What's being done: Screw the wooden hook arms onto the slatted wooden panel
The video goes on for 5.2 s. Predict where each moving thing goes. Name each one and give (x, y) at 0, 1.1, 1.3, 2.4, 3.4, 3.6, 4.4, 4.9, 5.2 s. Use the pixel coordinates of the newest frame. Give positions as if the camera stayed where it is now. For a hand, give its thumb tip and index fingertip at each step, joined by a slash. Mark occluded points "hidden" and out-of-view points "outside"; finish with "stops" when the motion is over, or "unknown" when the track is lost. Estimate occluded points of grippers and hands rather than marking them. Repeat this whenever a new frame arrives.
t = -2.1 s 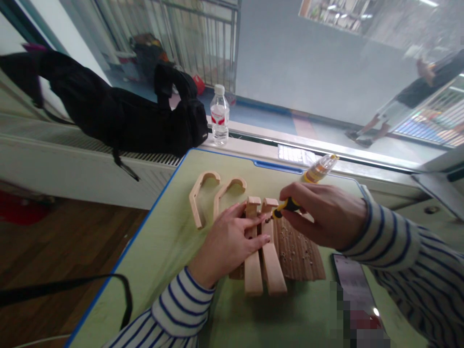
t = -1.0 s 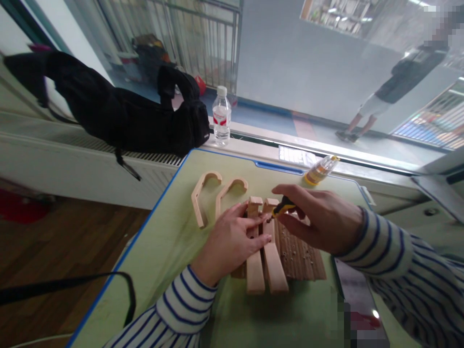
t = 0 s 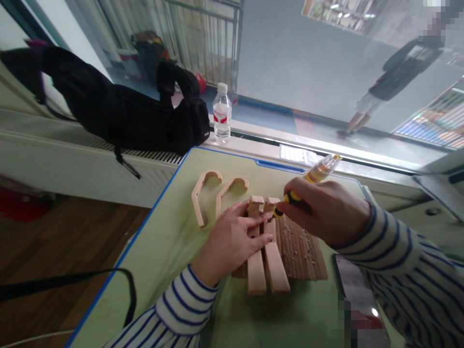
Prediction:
right hand: (281, 206)/(289, 201) (285, 211)/(281, 201) (285, 210)/(282, 199) (294, 210)/(284, 199) (286, 211)/(280, 195) (292, 215)/(282, 199) (289, 207)/(283, 197) (285, 212)/(279, 195) (291, 213)/(285, 200)

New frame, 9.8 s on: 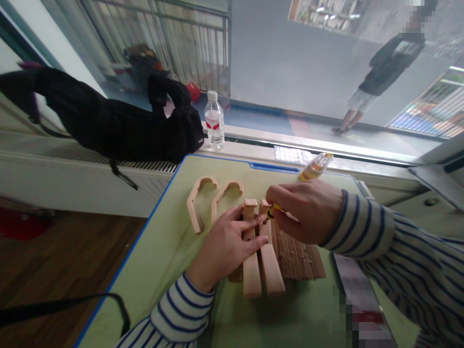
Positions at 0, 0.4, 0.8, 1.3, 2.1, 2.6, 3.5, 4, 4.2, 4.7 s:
yellow and black screwdriver: (274, 209) (278, 206) (279, 204) (277, 210) (281, 204) (280, 205) (279, 201) (270, 198) (268, 199) (274, 198)
right hand: (279, 214)/(274, 209) (279, 208)/(278, 203) (277, 206)/(275, 194) (281, 217)/(274, 208) (280, 207)/(279, 201) (277, 209)/(281, 204) (277, 205)/(272, 196) (267, 195)/(270, 196) (264, 194)/(272, 195) (271, 199)/(276, 199)

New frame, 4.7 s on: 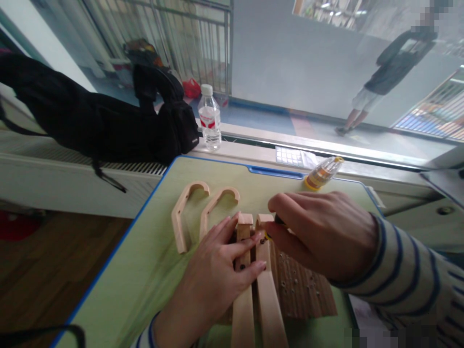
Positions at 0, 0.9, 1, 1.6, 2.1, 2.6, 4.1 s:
yellow and black screwdriver: (276, 224) (271, 235) (272, 237) (282, 243) (281, 243) (282, 254) (288, 236)
left hand: (262, 262)/(260, 239) (264, 264)/(260, 245) (263, 264)/(260, 243) (266, 270)/(263, 241) (265, 269)/(262, 240) (266, 256)/(258, 229) (288, 248)/(283, 234)
right hand: (273, 227)/(279, 225) (272, 232)/(281, 233) (273, 234)/(281, 232) (282, 240)/(285, 232) (281, 240)/(285, 231) (285, 252)/(286, 235) (294, 247)/(280, 228)

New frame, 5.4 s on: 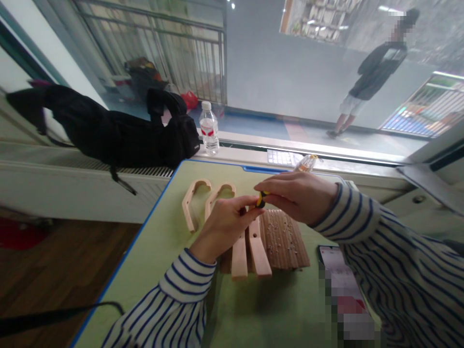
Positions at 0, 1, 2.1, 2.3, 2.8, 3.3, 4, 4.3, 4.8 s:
right hand: (268, 199)/(257, 197) (263, 199)/(261, 196) (267, 198)/(262, 196) (266, 198)/(262, 194) (264, 198)/(259, 193) (262, 198)/(253, 191) (261, 199)/(257, 191) (258, 201)/(253, 188) (261, 198)/(252, 193)

